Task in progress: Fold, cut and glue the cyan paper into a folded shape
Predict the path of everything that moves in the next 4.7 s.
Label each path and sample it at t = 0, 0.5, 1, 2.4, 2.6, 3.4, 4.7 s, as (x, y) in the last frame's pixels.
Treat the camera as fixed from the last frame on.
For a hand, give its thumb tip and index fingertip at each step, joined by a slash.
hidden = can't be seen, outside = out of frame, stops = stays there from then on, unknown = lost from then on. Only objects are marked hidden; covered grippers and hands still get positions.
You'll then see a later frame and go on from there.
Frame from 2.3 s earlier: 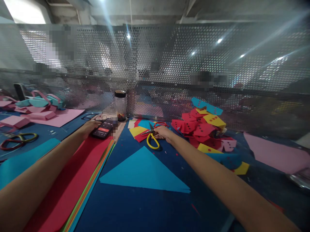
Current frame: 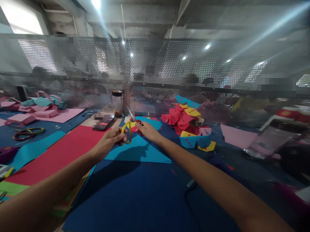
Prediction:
scissors with yellow and red handles: (131, 125) (130, 126) (135, 125) (157, 132) stops
cyan paper triangle: (138, 151) (138, 151) (138, 151) (137, 150) (137, 151) (141, 138) (164, 138)
left hand: (127, 133)/(127, 132) (130, 137)/(129, 137) (131, 142)/(129, 144) (131, 153)/(129, 141) (132, 154)/(129, 141) (128, 140)/(127, 129) (128, 152)/(133, 151)
right hand: (135, 124)/(137, 128) (127, 131)/(129, 128) (135, 129)/(135, 128) (144, 158)/(142, 146) (145, 162)/(143, 151) (156, 138)/(155, 140) (172, 128)/(169, 131)

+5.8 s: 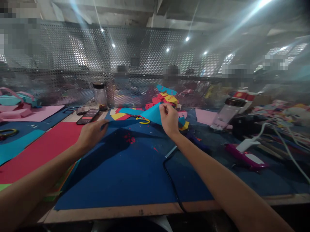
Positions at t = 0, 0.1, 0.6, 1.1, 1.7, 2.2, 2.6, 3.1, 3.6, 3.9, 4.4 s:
cyan paper triangle: (154, 114) (154, 114) (151, 114) (109, 146) (121, 156) (123, 159) stops
cyan paper triangle: (116, 121) (116, 116) (111, 118) (104, 120) stops
right hand: (161, 104)/(159, 109) (162, 104)/(160, 108) (157, 106)/(154, 109) (123, 158)/(125, 161) (133, 168)/(135, 170) (131, 175)/(134, 173) (129, 179)/(131, 174) (127, 178)/(130, 175) (126, 176)/(130, 175) stops

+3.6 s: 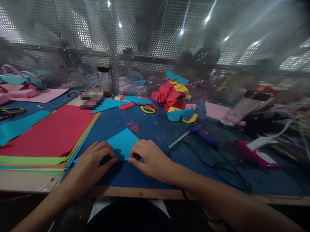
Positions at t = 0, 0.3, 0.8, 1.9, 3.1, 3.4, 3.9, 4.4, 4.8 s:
left hand: (118, 156)/(113, 159) (113, 157)/(111, 159) (115, 155)/(112, 158) (114, 156)/(107, 159) (104, 157)/(98, 160) stops
right hand: (128, 161)/(132, 161) (129, 160)/(133, 161) (127, 160)/(133, 160) (129, 159)/(134, 160) (132, 161)/(137, 160) (138, 160)/(142, 160) (141, 162)/(144, 160) (141, 160)/(146, 161) (143, 160)/(148, 160)

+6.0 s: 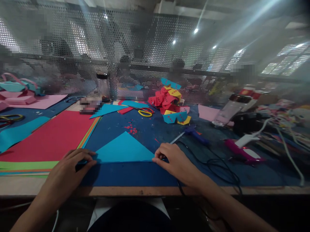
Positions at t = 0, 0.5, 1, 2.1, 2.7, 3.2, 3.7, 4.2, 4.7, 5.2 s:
left hand: (97, 158)/(92, 163) (96, 159)/(89, 163) (95, 159)/(88, 163) (94, 159)/(88, 163) (91, 158)/(86, 163) (89, 161)/(85, 163) (87, 162)/(82, 164) (85, 161)/(77, 165) (85, 161)/(77, 164) (98, 162)/(95, 163)
right hand: (152, 159)/(157, 160) (156, 158)/(160, 160) (157, 158)/(161, 159) stops

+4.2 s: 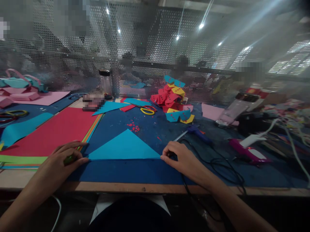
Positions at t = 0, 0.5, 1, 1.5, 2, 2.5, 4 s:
left hand: (88, 157)/(80, 161) (88, 157)/(81, 160) (101, 159)/(98, 159) (104, 154)/(100, 159) (105, 154)/(103, 158) (108, 155)/(108, 159) (114, 155)/(111, 159)
right hand: (161, 155)/(165, 158) (161, 156)/(164, 157) (162, 155)/(165, 157) (148, 160)/(150, 155) (133, 159)/(136, 158) (130, 158)/(134, 158) (130, 158)/(134, 159)

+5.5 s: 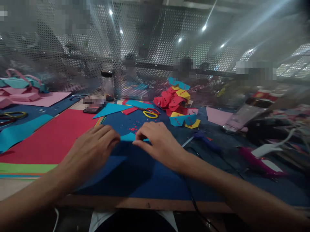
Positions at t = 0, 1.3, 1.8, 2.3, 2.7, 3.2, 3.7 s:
cyan paper triangle: (129, 137) (138, 131) stops
left hand: (118, 138)/(118, 142) (130, 139)/(131, 142) (124, 145)/(137, 144) stops
right hand: (132, 142)/(138, 141) (141, 142)/(145, 143) (142, 142)/(145, 143) (144, 143)/(145, 143) (146, 143)/(145, 142) (150, 144)/(148, 143) (153, 143)/(150, 142)

